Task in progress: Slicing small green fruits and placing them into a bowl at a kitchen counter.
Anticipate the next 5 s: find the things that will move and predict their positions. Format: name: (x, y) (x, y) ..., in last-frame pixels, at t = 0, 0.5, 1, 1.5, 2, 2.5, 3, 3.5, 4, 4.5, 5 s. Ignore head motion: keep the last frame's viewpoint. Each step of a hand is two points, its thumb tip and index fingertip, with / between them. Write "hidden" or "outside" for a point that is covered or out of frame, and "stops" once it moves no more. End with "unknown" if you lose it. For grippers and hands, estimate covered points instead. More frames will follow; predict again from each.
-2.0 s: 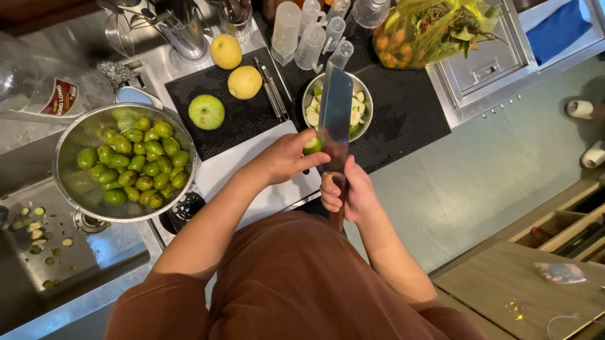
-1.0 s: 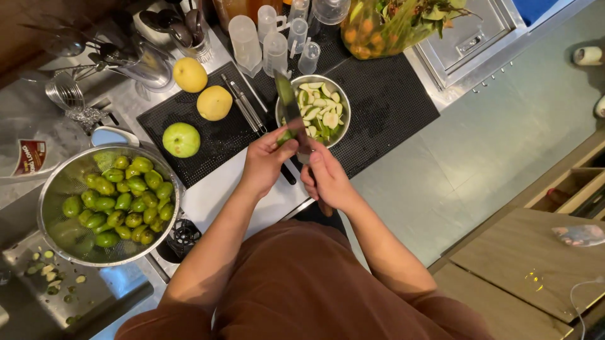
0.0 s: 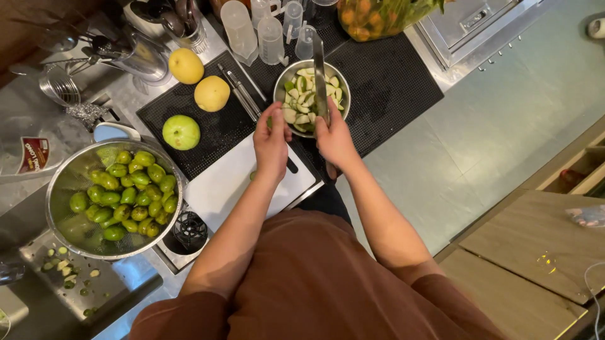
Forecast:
cleaver with wooden handle: (321, 96) (299, 124) (292, 127) (302, 123) (298, 130) (284, 124) (278, 126) (307, 114) (278, 151) (290, 120) (291, 103)
small green fruit: (270, 122) (283, 131) (282, 130) (292, 135) (288, 146) (279, 143) (272, 142) (267, 142) (289, 139) (295, 134) (299, 112)
left hand: (280, 114)/(284, 107) (272, 127)/(286, 115) (271, 130)/(290, 116) (289, 137)/(302, 120) (297, 152)/(302, 134) (291, 136)/(300, 133) (269, 136)/(288, 125) (254, 134)/(264, 127) (289, 152)/(280, 135) (298, 143)/(287, 134) (297, 124)/(296, 108)
right hand: (320, 116)/(331, 94) (320, 155)/(296, 137) (311, 161)/(295, 138) (318, 157)/(300, 143) (325, 159)/(297, 148) (298, 160)/(303, 142) (294, 159)/(296, 148) (321, 141)/(307, 145) (299, 180)/(299, 129) (306, 155)/(306, 119) (315, 131)/(308, 105)

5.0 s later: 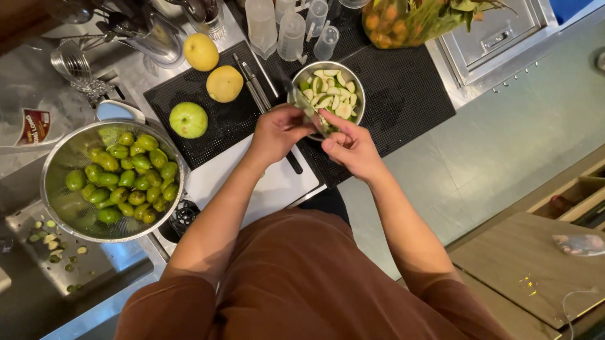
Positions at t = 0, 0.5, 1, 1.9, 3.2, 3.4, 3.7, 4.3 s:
cleaver with wooden handle: (307, 109) (310, 87) (300, 112) (308, 114) (334, 80) (334, 81) (313, 118) (320, 115)
small green fruit: (314, 119) (318, 97) (313, 110) (321, 108) (302, 111) (304, 115) (312, 118) (314, 127)
left hand: (310, 130)/(311, 114) (314, 102)/(319, 90) (305, 118)/(310, 101) (312, 119)/(318, 103) (297, 118)/(295, 105) (303, 121)/(297, 105) (309, 134)/(304, 118) (310, 138)/(310, 128)
right hand: (329, 141)/(324, 113) (325, 120)/(324, 93) (328, 139)/(324, 102) (325, 144)/(323, 99) (343, 101)/(335, 111) (344, 99)/(339, 94) (333, 143)/(322, 116) (333, 149)/(325, 122)

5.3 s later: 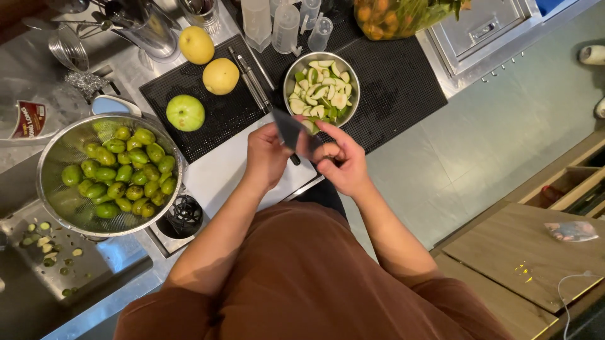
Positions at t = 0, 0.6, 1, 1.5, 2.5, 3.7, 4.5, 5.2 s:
cleaver with wooden handle: (299, 138) (278, 144) (291, 141) (282, 150) (302, 120) (319, 91) (317, 116) (283, 120)
small green fruit: (309, 127) (296, 131) (299, 132) (299, 132) (313, 118) (248, 156) hidden hidden
left hand: (301, 137)/(301, 120) (291, 136)/(303, 139) (300, 145)/(303, 133) (305, 143)/(308, 132) (301, 128)/(308, 122) (249, 160)/(249, 150) (75, 262)/(10, 282) (116, 170)/(88, 157)
right hand: (325, 161)/(321, 123) (304, 172)/(311, 124) (318, 171)/(319, 126) (305, 179)/(317, 125) (320, 149)/(315, 111) (327, 104)/(326, 89) (321, 126)/(320, 130) (290, 144)/(285, 124)

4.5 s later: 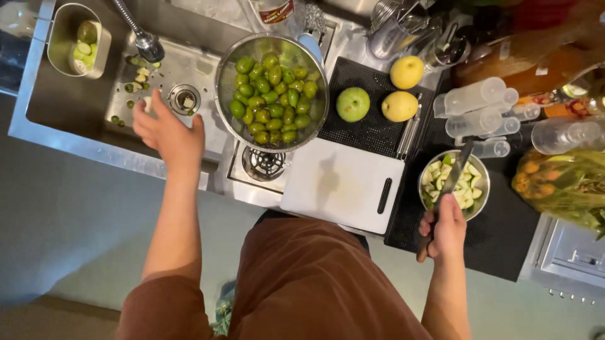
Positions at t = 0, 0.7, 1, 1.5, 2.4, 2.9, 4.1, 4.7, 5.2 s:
cleaver with wooden handle: (449, 187) (424, 166) (385, 176) (350, 180) (365, 167) (344, 177) (337, 173) (363, 194) (340, 161)
small green fruit: hidden (271, 66) (337, 161) (338, 169) (335, 168) (340, 166) (340, 169) (331, 150) (334, 144)
left hand: (195, 118)/(155, 92) (276, 82)/(273, 56) (335, 168)/(330, 147) (336, 177)/(338, 165) (336, 176)/(340, 161) (336, 173)/(336, 166) (331, 176)/(345, 165) (329, 161)/(331, 147) (329, 153)/(332, 145)
right hand: (447, 197)/(438, 198) (413, 187)/(420, 169) (381, 193)/(386, 184) (360, 207)/(362, 203) (368, 191)/(373, 186) (356, 205)/(359, 201) (352, 195)/(352, 186) (376, 221)/(377, 215) (343, 184)/(347, 179)

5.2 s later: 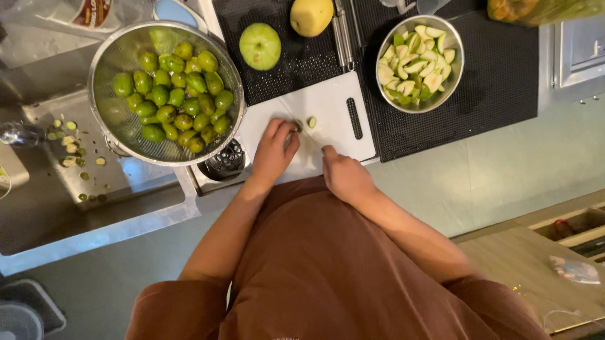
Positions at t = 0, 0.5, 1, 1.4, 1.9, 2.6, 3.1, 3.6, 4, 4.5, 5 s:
cleaver with wooden handle: (310, 139) (302, 132) (301, 130) (356, 168) (381, 169) (333, 145) (326, 142) (319, 138) (313, 136) (319, 137) (324, 142)
small green fruit: hidden hidden hidden hidden hidden hidden hidden hidden (160, 110) (176, 156) (173, 183)
left hand: (296, 137)/(294, 128) (294, 133)/(293, 128) (297, 136)/(309, 126) (311, 132)/(312, 122) (322, 131)/(317, 108) (146, 200)/(101, 207) (188, 103)/(171, 108) (159, 81)/(158, 73) (179, 122)/(154, 107) (192, 171)/(159, 149) (187, 196)/(153, 177)
right hand: (324, 160)/(327, 153) (327, 162)/(325, 154) (315, 152)/(314, 142) (381, 193)/(383, 188) (400, 197)/(405, 196) (360, 165)/(364, 158) unknown

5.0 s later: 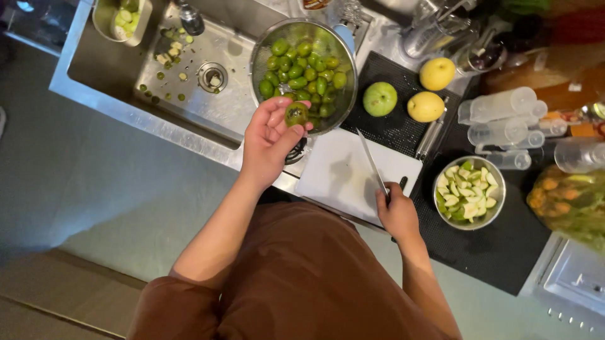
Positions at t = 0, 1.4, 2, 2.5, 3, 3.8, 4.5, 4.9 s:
small green fruit: (297, 113) outside (214, 58) (209, 52) (204, 47) hidden hidden hidden
left hand: (298, 129)/(288, 100) outside (222, 63)/(223, 48) (225, 58)/(229, 63) (195, 37)/(205, 37) (199, 58)/(211, 56) (195, 63)/(200, 71) (217, 63)/(224, 67)
right hand: (378, 191)/(385, 186) (229, 102)/(236, 93) (229, 78)/(231, 75) (216, 39)/(216, 13) (210, 50)/(214, 41) (194, 66)/(198, 66) (197, 52)/(205, 57) (211, 16)/(217, 14)

